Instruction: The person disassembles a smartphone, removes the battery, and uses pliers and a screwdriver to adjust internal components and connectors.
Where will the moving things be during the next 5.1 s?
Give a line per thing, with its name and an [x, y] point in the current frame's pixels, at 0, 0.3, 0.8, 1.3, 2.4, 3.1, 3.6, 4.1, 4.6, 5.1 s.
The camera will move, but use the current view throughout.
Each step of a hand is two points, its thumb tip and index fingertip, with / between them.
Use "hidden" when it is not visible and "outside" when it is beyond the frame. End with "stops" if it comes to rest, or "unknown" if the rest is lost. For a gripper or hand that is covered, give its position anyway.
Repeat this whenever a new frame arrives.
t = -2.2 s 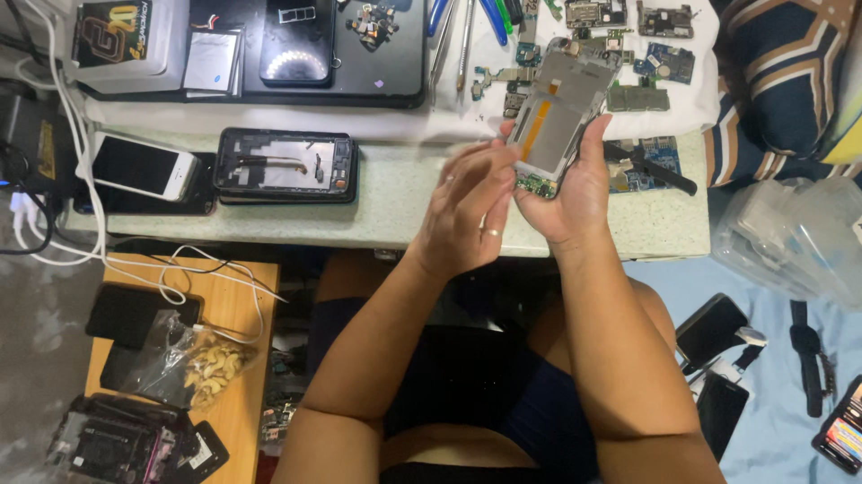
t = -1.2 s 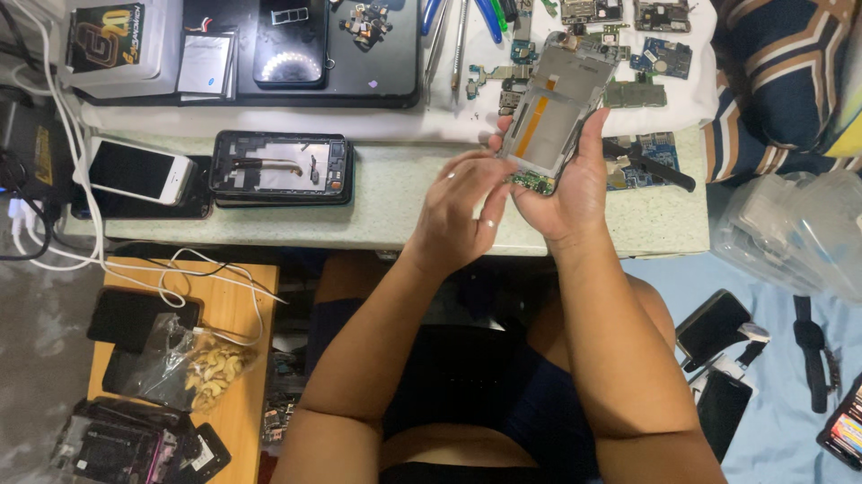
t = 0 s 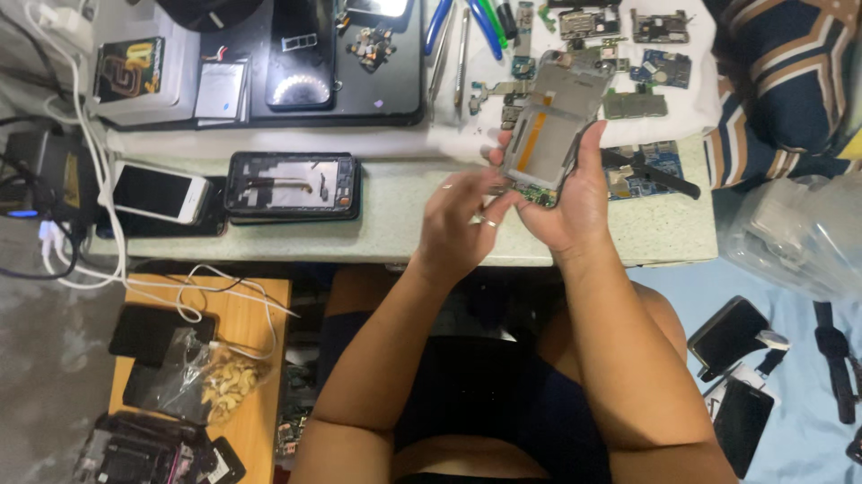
silver precision screwdriver with red cap: [490, 192] [492, 192] [492, 190] [485, 183] hidden hidden [491, 171] [512, 205] stops
left hand: [515, 196]/[498, 171] [518, 195]/[495, 162] [510, 194]/[484, 161] [505, 194]/[465, 156] outside outside [517, 182]/[450, 134] [523, 208]/[502, 178] [523, 205]/[518, 184] [522, 205]/[521, 189]

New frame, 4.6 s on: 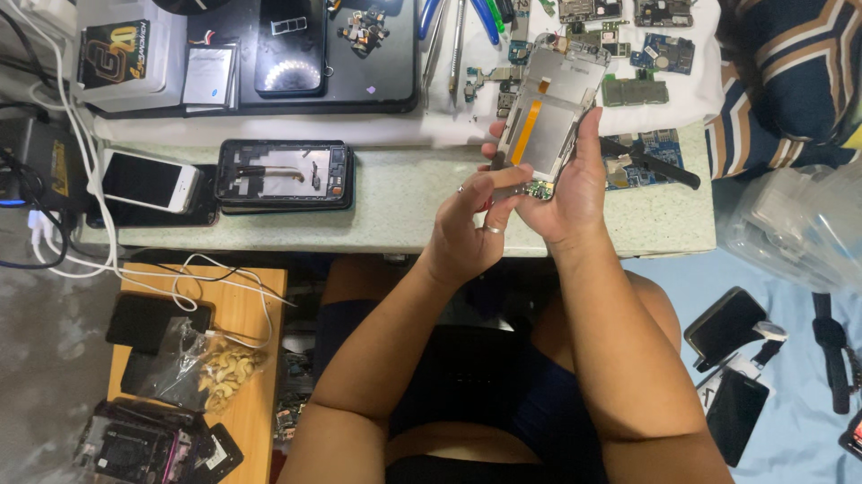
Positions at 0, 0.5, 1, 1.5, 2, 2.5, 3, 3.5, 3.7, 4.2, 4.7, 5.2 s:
silver precision screwdriver with red cap: [502, 195] [500, 197] [506, 205] [520, 210] [519, 210] [524, 209] [529, 205] [525, 207] [527, 214] [516, 218] [519, 214] [513, 204]
left hand: [514, 193]/[506, 172] [512, 194]/[510, 176] [514, 204]/[504, 204] [529, 211]/[509, 201] [526, 210]/[512, 210] [529, 210]/[513, 213] [519, 208]/[524, 205] [543, 206]/[530, 213] [529, 217]/[525, 224] [529, 214]/[517, 226] [529, 212]/[520, 216] [537, 207]/[516, 205]

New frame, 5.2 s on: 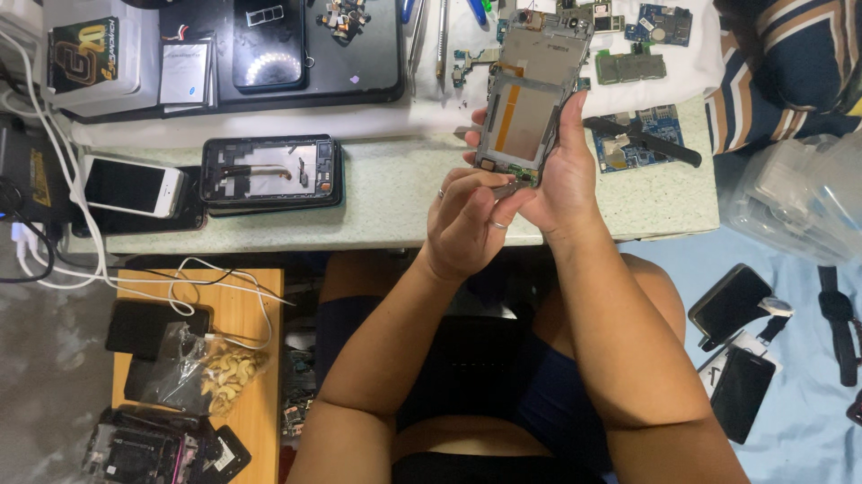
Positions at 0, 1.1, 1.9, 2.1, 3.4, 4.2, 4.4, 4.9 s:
gray smartphone chassis with orange ribbon cable: [533, 94] [534, 95] [532, 96] [531, 95] [547, 100] stops
silver precision screwdriver with red cap: [504, 192] [504, 203] [504, 203] [506, 198] [514, 215] stops
left hand: [528, 193]/[506, 192] [517, 201]/[505, 207] [516, 199]/[506, 204] [521, 200]/[507, 200] [534, 213]/[499, 222] [536, 210]/[514, 223] [534, 207]/[504, 222] [525, 202]/[514, 212]
right hand: [593, 96]/[502, 88] [597, 97]/[503, 88] [593, 98]/[500, 88] [591, 99]/[500, 89] [608, 94]/[511, 86] [608, 98]/[512, 85] stops

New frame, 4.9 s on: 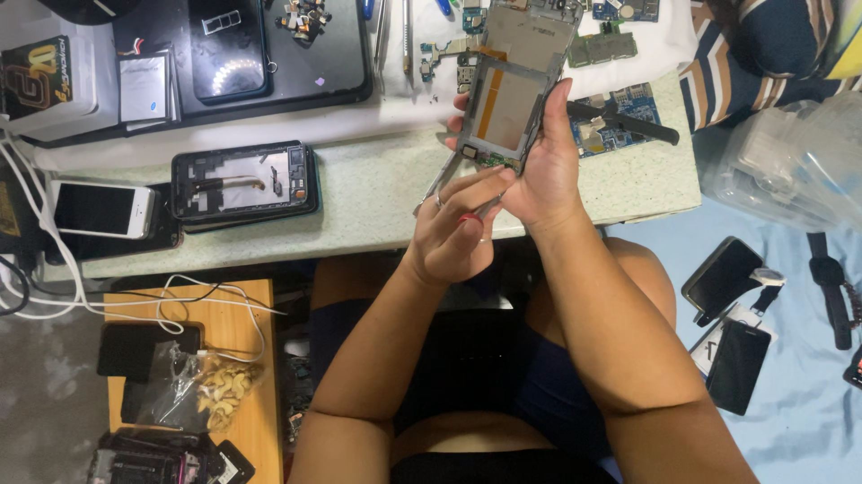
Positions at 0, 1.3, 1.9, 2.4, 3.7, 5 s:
silver precision screwdriver with red cap: [485, 208] [477, 182] [478, 185] [478, 181] [473, 189] [472, 177]
left hand: [499, 194]/[479, 206] [502, 183]/[488, 177] [495, 179]/[474, 162] [489, 189]/[466, 170] [497, 190]/[481, 176] [494, 187]/[467, 164]

